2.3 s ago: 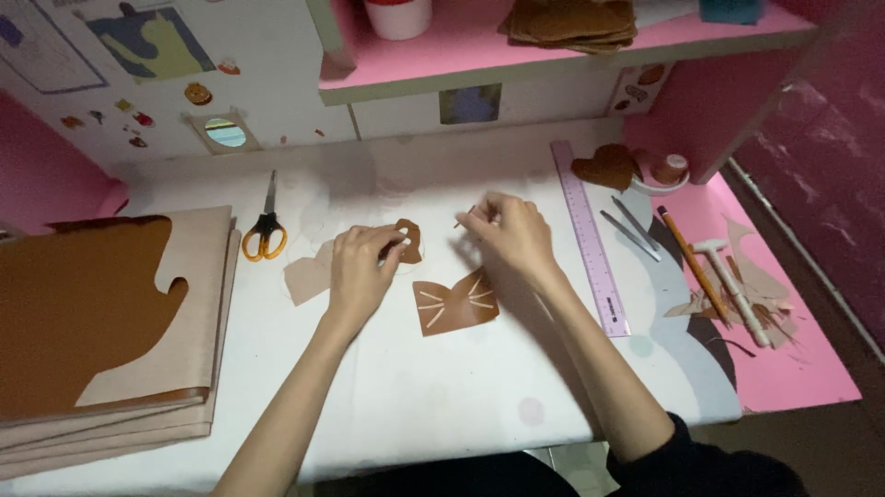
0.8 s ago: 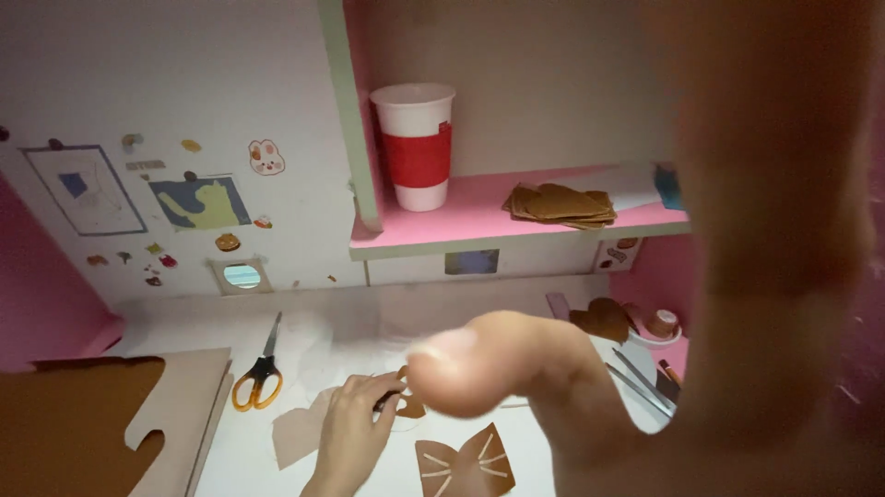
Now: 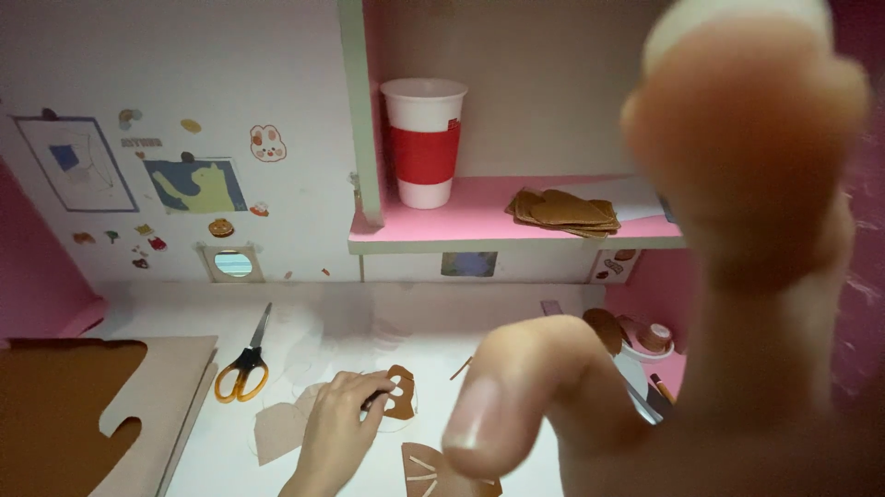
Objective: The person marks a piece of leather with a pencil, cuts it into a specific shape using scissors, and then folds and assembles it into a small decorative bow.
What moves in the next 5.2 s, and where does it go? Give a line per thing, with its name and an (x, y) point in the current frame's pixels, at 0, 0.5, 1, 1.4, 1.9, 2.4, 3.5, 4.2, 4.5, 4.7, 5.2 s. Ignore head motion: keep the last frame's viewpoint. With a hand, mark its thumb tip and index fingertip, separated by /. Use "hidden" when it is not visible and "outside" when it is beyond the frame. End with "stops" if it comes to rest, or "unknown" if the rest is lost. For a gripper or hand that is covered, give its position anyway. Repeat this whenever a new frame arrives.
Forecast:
brown leather scrap with holes: (400, 392) (397, 402) (396, 401) (395, 401) (390, 409) (451, 354) (673, 422) stops
left hand: (383, 396)/(396, 390) (379, 406)/(389, 396) (380, 409)/(389, 401) (379, 406)/(386, 398) (375, 401)/(371, 399) (379, 382)/(374, 377) (435, 473)/(434, 445) (425, 463)/(430, 459) (425, 458)/(430, 447) (421, 451)/(429, 436) (419, 449)/(426, 440)

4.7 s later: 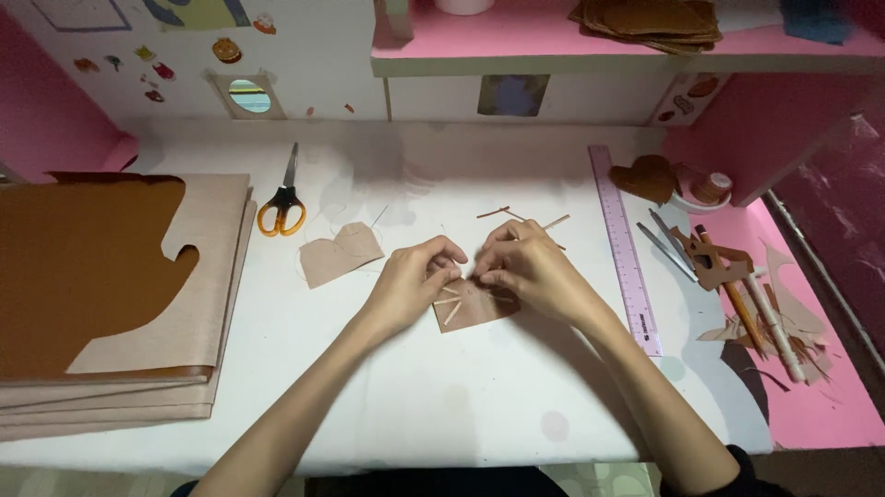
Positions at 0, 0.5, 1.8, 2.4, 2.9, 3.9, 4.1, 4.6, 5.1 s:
brown cat-face leather piece with whiskers: (473, 302) (465, 305) (459, 305) (459, 304) (458, 299) (464, 264) (464, 267) (466, 257) (466, 255)
left hand: (456, 278)/(464, 266) (454, 277)/(461, 270) (453, 284)/(460, 275) (455, 290)/(463, 274) (455, 278)/(461, 274) (456, 257)/(468, 249) (458, 260)/(468, 251) (455, 257)/(463, 242) (458, 258)/(457, 248)
right hand: (480, 282)/(482, 279) (472, 298)/(481, 290) (477, 300)/(482, 290) (475, 302)/(480, 294) (475, 286)/(481, 280) (477, 249)/(475, 243) (474, 262)/(474, 252) (469, 259)/(473, 254) (464, 251)/(484, 238)

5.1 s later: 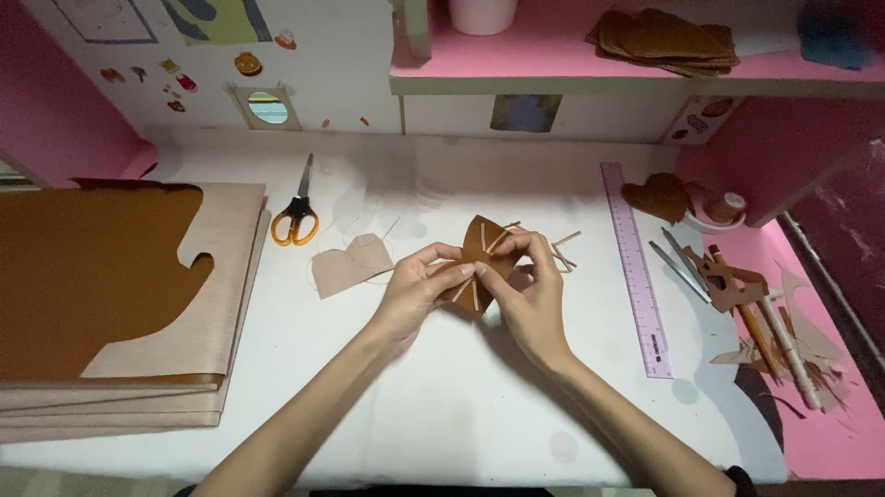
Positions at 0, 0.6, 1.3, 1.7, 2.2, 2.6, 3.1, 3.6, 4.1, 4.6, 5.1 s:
brown cat-face leather piece with whiskers: (477, 269) (471, 267) (474, 274) (476, 276) (481, 265) (494, 255) (502, 248) (490, 257) (476, 265) stops
tiny leather nose piece: hidden (470, 261) (474, 270) (478, 266) (483, 261) (496, 253) (505, 243) hidden hidden hidden hidden
sewing needle with thread: (391, 226) (391, 226) (391, 226) (391, 226) (402, 227) (409, 227) (419, 228) hidden hidden hidden hidden
left hand: (469, 272)/(468, 262) (465, 271)/(455, 249) (470, 280)/(459, 251) (468, 283)/(464, 252) (390, 234)/(382, 223) (380, 235)/(374, 234) (411, 229)/(414, 219) (456, 243)/(478, 255) (476, 262)/(474, 264) (476, 267)/(474, 255) (474, 265)/(480, 257)
right hand: (476, 266)/(496, 254) (497, 258)/(499, 246) (473, 279)/(477, 276) (469, 282)/(475, 286) (481, 267)/(489, 277) (490, 255)/(497, 258) (506, 249)/(509, 256) (482, 260)/(488, 263) (475, 270)/(480, 275) stops

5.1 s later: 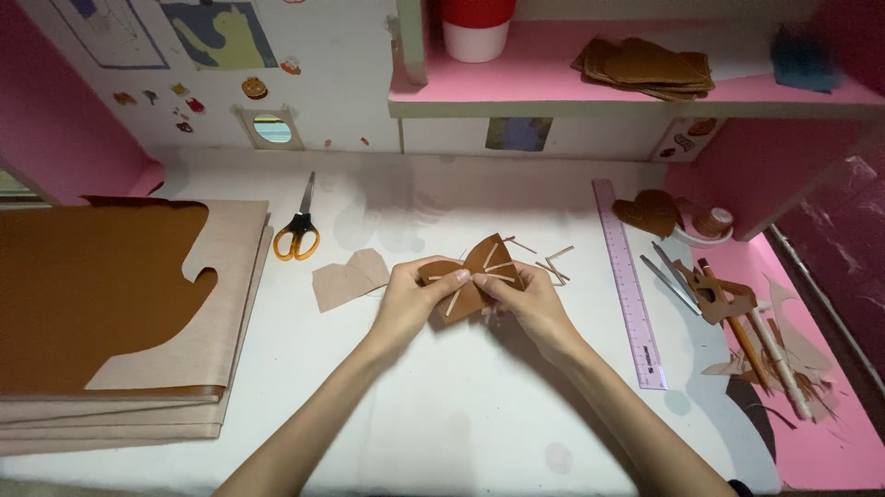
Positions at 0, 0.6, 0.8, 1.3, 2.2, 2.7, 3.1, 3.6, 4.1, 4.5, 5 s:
left hand: (469, 277)/(474, 269) (466, 285)/(467, 279) (468, 288)/(469, 283) (468, 295)/(470, 292) (468, 287)/(471, 282) (468, 289)/(466, 282) (477, 289)/(474, 285) (467, 290)/(466, 288) stops

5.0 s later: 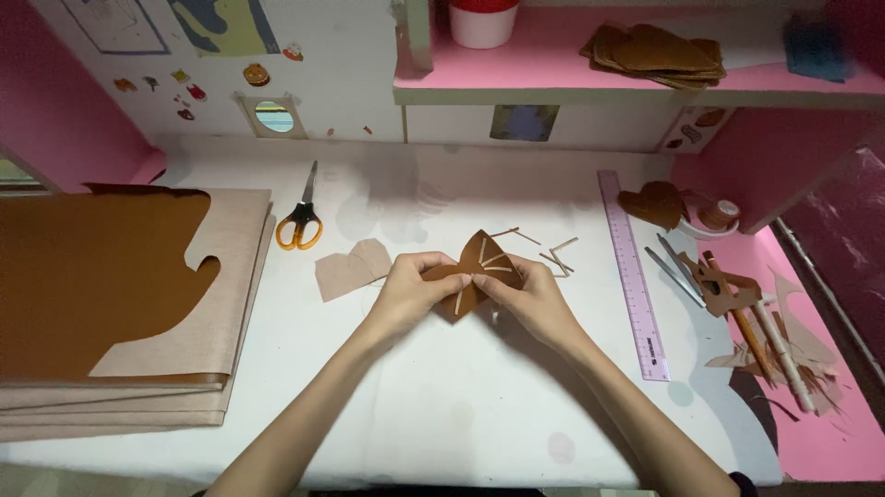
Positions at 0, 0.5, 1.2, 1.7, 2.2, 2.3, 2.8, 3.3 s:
brown cat-face leather piece with whiskers: (472, 279) (472, 280) (510, 237) (506, 246) (499, 252) (498, 252) (495, 260) (492, 264)
left hand: (473, 286)/(472, 284) (477, 286)/(476, 283) (447, 261)/(463, 257) (463, 272)/(476, 265) (467, 277)/(478, 268) (463, 277)/(475, 269) (457, 274)/(479, 265) (447, 283)/(473, 280)
right hand: (466, 281)/(471, 287) (468, 282)/(473, 287) (512, 240)/(514, 253) (500, 251)/(505, 262) (503, 259)/(488, 263) (500, 255)/(486, 263) (485, 253)/(502, 272) (490, 266)/(489, 279)

